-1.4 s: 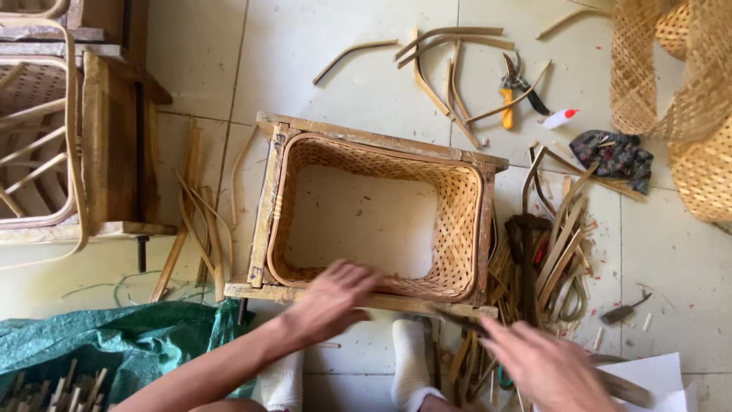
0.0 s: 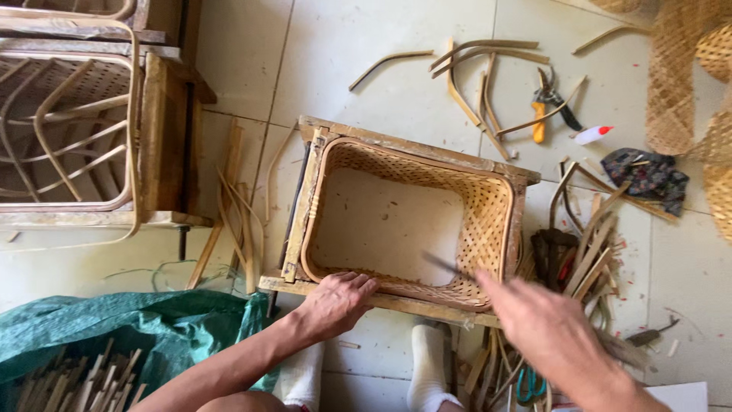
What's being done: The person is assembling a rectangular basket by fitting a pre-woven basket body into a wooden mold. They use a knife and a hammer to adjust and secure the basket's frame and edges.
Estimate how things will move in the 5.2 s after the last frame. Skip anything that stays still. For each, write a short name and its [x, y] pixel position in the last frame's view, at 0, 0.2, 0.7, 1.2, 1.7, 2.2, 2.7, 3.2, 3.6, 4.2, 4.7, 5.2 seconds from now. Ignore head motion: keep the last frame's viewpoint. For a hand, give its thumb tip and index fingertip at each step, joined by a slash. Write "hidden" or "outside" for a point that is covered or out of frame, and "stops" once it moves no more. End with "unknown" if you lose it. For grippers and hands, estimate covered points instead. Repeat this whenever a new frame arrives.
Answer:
knife with dark blade and wooden handle: [528, 306] [486, 307] [463, 316] [477, 313] [405, 194] [347, 160] [287, 146] [288, 150] [484, 158] [520, 185] [561, 249] [539, 241]
wooden mold holding a woven basket: [406, 224] [406, 222] [410, 226] [405, 222] [399, 244] [398, 239] [396, 239] [396, 244] [389, 240] stops
left hand: [370, 310]/[373, 288] [372, 309]/[380, 283] [370, 308]/[379, 290] [393, 307]/[404, 292] [329, 281]/[309, 244] [311, 257]/[288, 231] [310, 259]/[288, 234] [311, 260]/[288, 233] [315, 246]/[277, 205] [321, 200]/[294, 159] [293, 191]/[285, 140] [304, 191]/[287, 142]
right hand: [494, 301]/[481, 274] [456, 313]/[461, 294] [436, 320]/[440, 299] [461, 293]/[444, 292] [387, 206]/[367, 199] [338, 204]/[338, 196] [293, 183]/[301, 188] [287, 168]/[292, 174] [452, 156]/[448, 142] [498, 168]/[494, 149] [550, 225]/[559, 208] [340, 165]/[335, 142]

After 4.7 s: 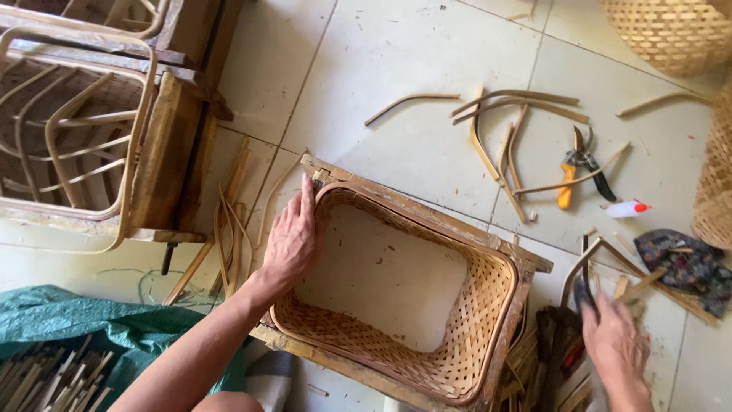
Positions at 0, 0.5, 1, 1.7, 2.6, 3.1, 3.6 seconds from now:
knife with dark blade and wooden handle: [592, 332] [565, 322] stops
wooden mold holding a woven basket: [395, 293] [395, 294] [392, 290] [391, 283] [368, 285] [385, 283] [374, 289]
dark metal hammer: [556, 353] [556, 353] hidden hidden [551, 363] [560, 372] [508, 320]
left hand: [302, 226]/[300, 175] [313, 228]/[301, 179] [314, 227]/[301, 178] [333, 228]/[297, 185] [278, 251]/[262, 229] [291, 240]/[269, 217] [296, 234]/[258, 190]
right hand: [584, 301]/[597, 282] [352, 206]/[350, 183] [346, 175]/[344, 150] [282, 151]/[282, 132] [533, 356]/[551, 342] [547, 352]/[550, 357] [503, 345]/[495, 329]

